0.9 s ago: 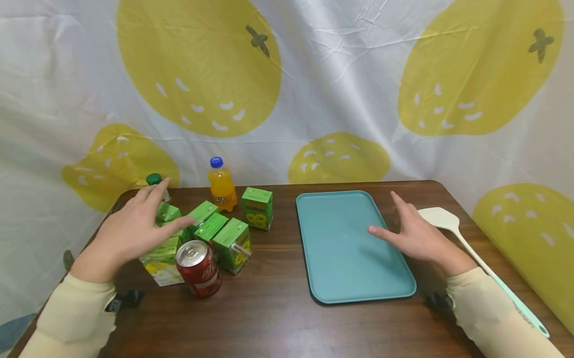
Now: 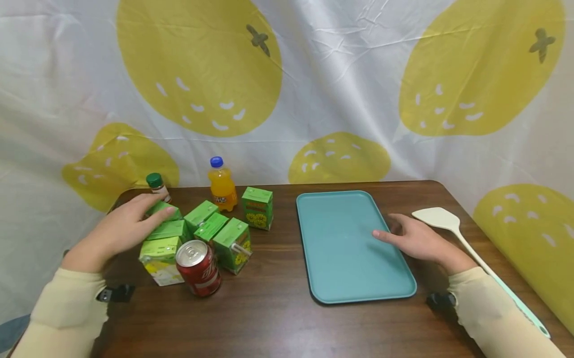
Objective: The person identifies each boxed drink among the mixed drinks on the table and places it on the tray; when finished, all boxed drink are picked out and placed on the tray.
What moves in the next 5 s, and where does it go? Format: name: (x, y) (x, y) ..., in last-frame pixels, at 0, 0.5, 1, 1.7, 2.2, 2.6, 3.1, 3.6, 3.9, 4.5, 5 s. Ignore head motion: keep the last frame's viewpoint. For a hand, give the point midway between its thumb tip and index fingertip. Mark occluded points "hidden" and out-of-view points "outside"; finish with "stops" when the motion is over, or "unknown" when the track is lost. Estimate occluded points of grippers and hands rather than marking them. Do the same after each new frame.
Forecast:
green juice box with yellow flowers: (169, 214) (169, 214) (169, 214) (165, 214) (165, 214) (165, 214) (165, 213) (161, 209) (161, 204) (175, 186) (198, 178)
left hand: (181, 199) (177, 199) (177, 199) (174, 207) (174, 210) (174, 210) (174, 210) (170, 203) (168, 195) (179, 175) (203, 164)

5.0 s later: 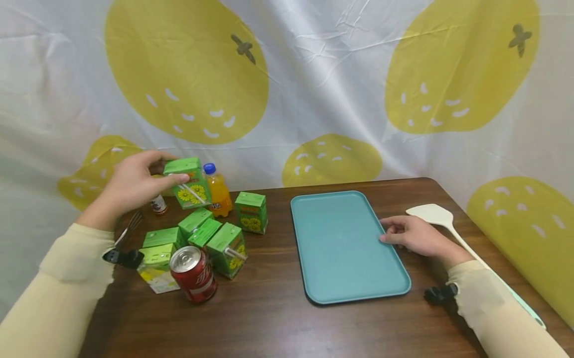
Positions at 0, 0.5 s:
green juice box with yellow flowers: (189, 184) (219, 171)
left hand: (195, 171) (224, 158)

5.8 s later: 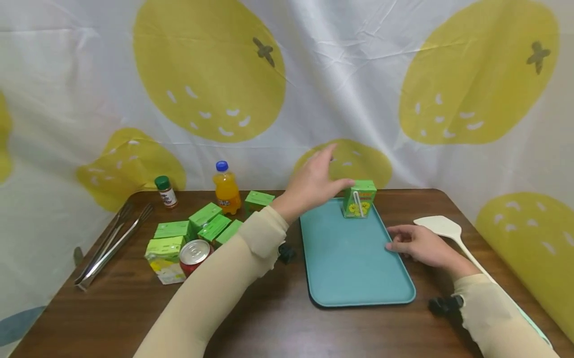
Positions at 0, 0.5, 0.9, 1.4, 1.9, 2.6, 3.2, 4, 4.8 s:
left hand: (344, 163) (326, 165) (298, 169) (256, 174) (219, 183) (193, 206) (189, 222) (185, 227) (184, 223)

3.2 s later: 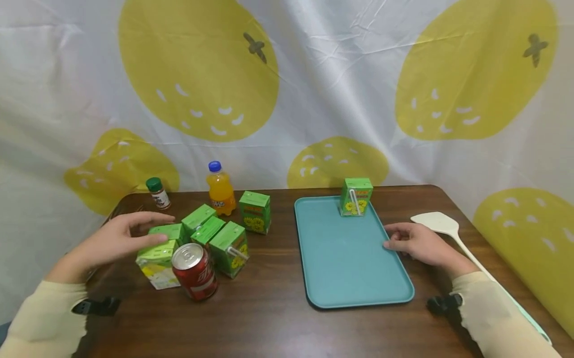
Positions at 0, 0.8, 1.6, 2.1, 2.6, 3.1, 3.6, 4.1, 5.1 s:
green juice box with yellow flowers: (171, 234) (170, 234) (171, 232) (171, 229) (171, 227) (168, 227) (159, 224) (153, 212) (204, 173)
left hand: (182, 224) (178, 229) (177, 225) (177, 221) (178, 223) (176, 223) (162, 214) (154, 199) (208, 160)

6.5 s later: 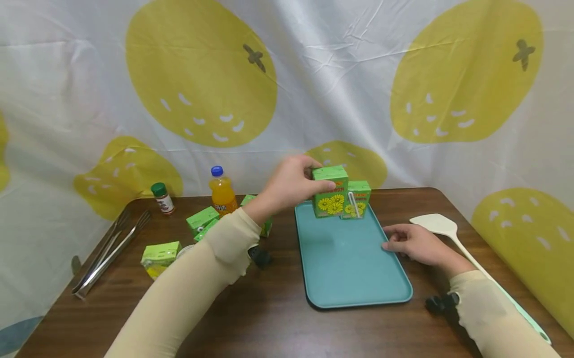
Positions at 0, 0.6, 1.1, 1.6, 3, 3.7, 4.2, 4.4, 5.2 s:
green juice box with yellow flowers: (329, 192) (347, 204) (354, 212) (359, 216) stops
left hand: (331, 179) (349, 192) (353, 196) (359, 201) (358, 201) (349, 195) (344, 193) (335, 190) (283, 189)

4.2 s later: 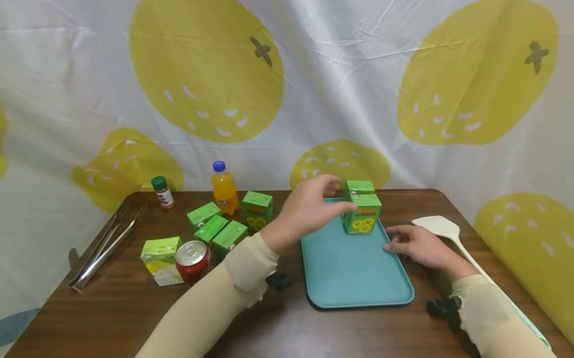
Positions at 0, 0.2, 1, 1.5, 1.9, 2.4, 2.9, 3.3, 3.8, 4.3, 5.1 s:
left hand: (349, 193) (340, 190) (287, 187) (245, 188) (221, 197) (206, 216) (188, 224) (185, 240) (182, 247) stops

